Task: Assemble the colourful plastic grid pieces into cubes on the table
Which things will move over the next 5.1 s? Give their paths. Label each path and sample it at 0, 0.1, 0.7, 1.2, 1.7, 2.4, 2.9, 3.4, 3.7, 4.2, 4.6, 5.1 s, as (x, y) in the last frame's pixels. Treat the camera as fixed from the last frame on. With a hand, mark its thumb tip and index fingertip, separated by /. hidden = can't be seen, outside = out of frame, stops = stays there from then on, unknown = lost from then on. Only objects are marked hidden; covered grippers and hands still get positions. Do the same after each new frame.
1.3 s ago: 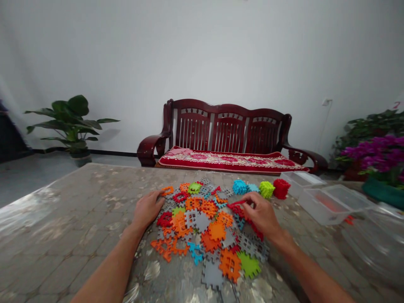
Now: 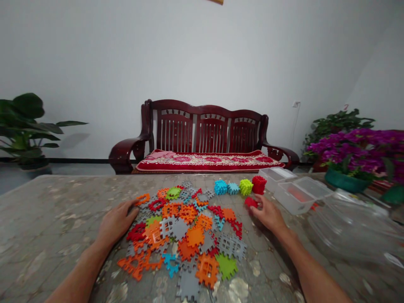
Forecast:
solid red square tile: (251, 203) (256, 191) (260, 178) (260, 178) (259, 179) (259, 179) (259, 179) (259, 179) (259, 179) (259, 179) hidden hidden
red square grid tile: hidden hidden hidden hidden hidden hidden (193, 203) (222, 196) (242, 206) (243, 206) (261, 179) (261, 176)
right hand: (252, 205)/(253, 194) (256, 195)/(260, 187) (261, 177)/(268, 172) (261, 177)/(268, 172) (261, 175)/(267, 172) (199, 210)/(189, 209) (198, 206)/(190, 208) (228, 197)/(224, 198) (256, 214)/(247, 205) (243, 211)/(242, 200) (260, 181)/(267, 176) (259, 176)/(267, 170)

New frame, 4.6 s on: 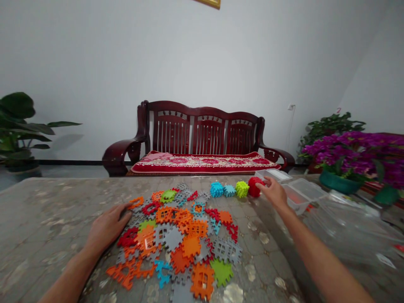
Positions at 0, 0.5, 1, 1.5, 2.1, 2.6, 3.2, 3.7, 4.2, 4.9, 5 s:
red window tile: (128, 238) (128, 238) (128, 238) (128, 238) (124, 231) (165, 219) (169, 220) (166, 219) (186, 218) (261, 175) (260, 176)
left hand: (129, 210)/(132, 205) (129, 211)/(131, 205) (128, 211)/(132, 205) (131, 217)/(131, 219) (127, 227)/(134, 214) (162, 213)/(167, 205) (123, 209)/(124, 203) (126, 211)/(128, 206) stops
right hand: (256, 183)/(263, 178) (255, 178)/(263, 172) (247, 186)/(247, 182) (235, 209)/(232, 206) (234, 212)/(230, 207) (234, 212)/(230, 207) (176, 225)/(174, 208) (172, 226)/(168, 207) (186, 217)/(186, 197) (257, 179)/(266, 172) (256, 179)/(265, 172)

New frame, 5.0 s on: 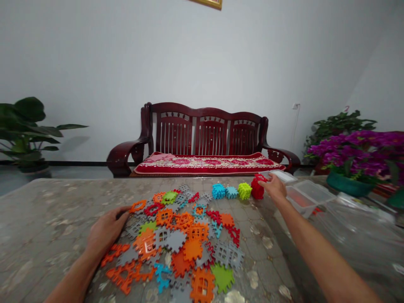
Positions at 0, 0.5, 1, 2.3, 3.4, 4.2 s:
red tile with round hole: (153, 210) (153, 210) (153, 210) (236, 208) (263, 178) (260, 180)
left hand: (127, 211)/(131, 208) (128, 211)/(131, 208) (128, 213)/(133, 209) (128, 212)/(133, 209) (128, 211)/(132, 208) (138, 205)/(139, 199)
right hand: (259, 181)/(268, 174) (260, 181)/(268, 174) (198, 206)/(193, 202) (233, 212)/(233, 198) (263, 180)/(272, 173) (234, 206)/(230, 203)

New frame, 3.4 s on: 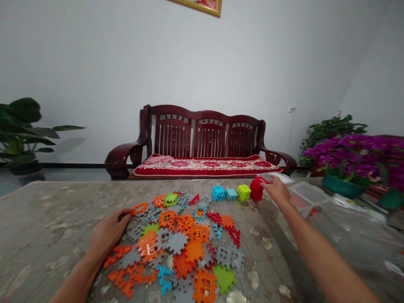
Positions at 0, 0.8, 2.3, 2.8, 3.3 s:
left hand: (128, 213)/(132, 211) (138, 207)/(140, 201) (175, 199)/(177, 196) (173, 196)/(178, 193) (178, 216)/(185, 211)
right hand: (262, 182)/(270, 175) (234, 207)/(230, 205) (232, 214)/(227, 213) stops

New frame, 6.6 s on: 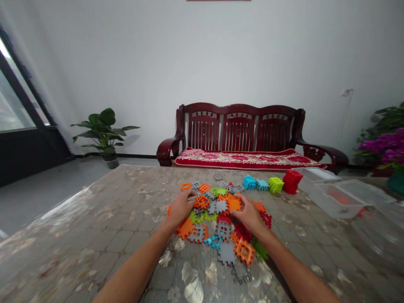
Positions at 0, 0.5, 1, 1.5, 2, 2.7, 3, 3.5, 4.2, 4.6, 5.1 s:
red window tile: (241, 230) (241, 230) (242, 228) (240, 232) (239, 237) (239, 238) (239, 233) (241, 219) (250, 213) (248, 211) (249, 207)
orange window tile: (244, 251) (244, 251) (244, 251) (244, 236) (246, 234) (247, 236) (245, 233) (245, 226) stops
solid orange square tile: (234, 204) (228, 215) stops
left hand: (192, 201)/(196, 197) (187, 195)/(186, 186) (172, 198)/(173, 196) stops
right hand: (232, 211)/(233, 196) (241, 205)/(234, 191) (245, 239)/(236, 227) (243, 231)/(237, 229) (244, 231)/(241, 227) (246, 238)/(240, 231) (243, 237)/(241, 229) (243, 221)/(238, 219) (258, 220)/(246, 207) (255, 221)/(244, 204) (253, 218)/(245, 199)

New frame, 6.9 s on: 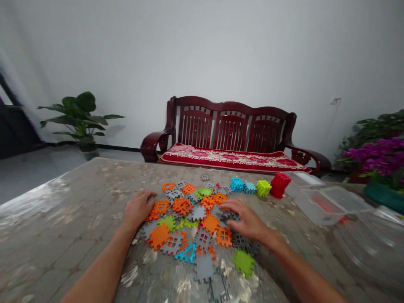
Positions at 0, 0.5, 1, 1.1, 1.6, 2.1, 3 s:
red square tile: hidden (206, 226) (206, 226) (206, 226) (211, 226) (205, 224) (242, 203)
solid orange square tile: (210, 223) (210, 213) (203, 220) (199, 220) stops
right hand: (232, 219)/(221, 207) (217, 214)/(208, 209) (217, 228)/(212, 227) (214, 228)/(209, 221) (217, 227)/(212, 228) (207, 230)/(207, 220) (251, 204)/(247, 202)

